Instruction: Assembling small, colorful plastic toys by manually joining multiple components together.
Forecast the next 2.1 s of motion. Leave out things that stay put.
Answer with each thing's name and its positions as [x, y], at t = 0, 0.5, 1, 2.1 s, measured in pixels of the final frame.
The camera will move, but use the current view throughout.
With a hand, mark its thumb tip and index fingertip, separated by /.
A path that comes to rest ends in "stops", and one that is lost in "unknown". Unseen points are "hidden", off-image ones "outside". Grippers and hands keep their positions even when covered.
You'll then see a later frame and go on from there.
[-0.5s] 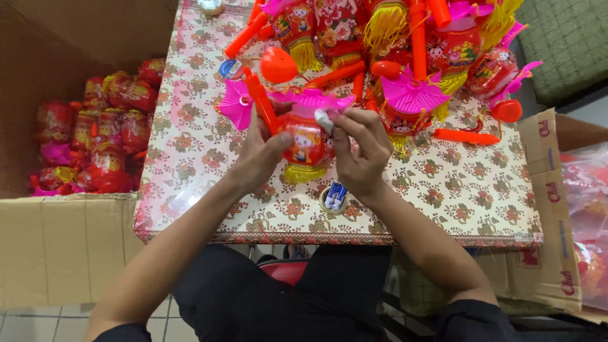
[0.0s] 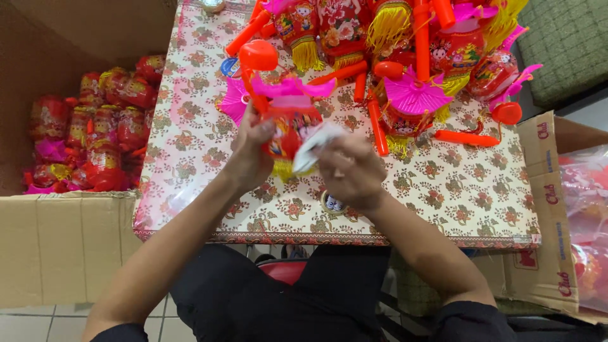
red toy lantern with pink top and yellow tassel: [293, 129] [298, 141] [297, 138] [284, 116]
small white cloth: [314, 147] [314, 132] [320, 138] [313, 135]
left hand: [274, 124]/[279, 94] [291, 140]/[287, 103] [290, 138]/[283, 92] [256, 108]/[263, 83]
right hand: [329, 156]/[319, 154] [320, 139]/[317, 135] [325, 146]/[323, 143] [309, 149]/[317, 140]

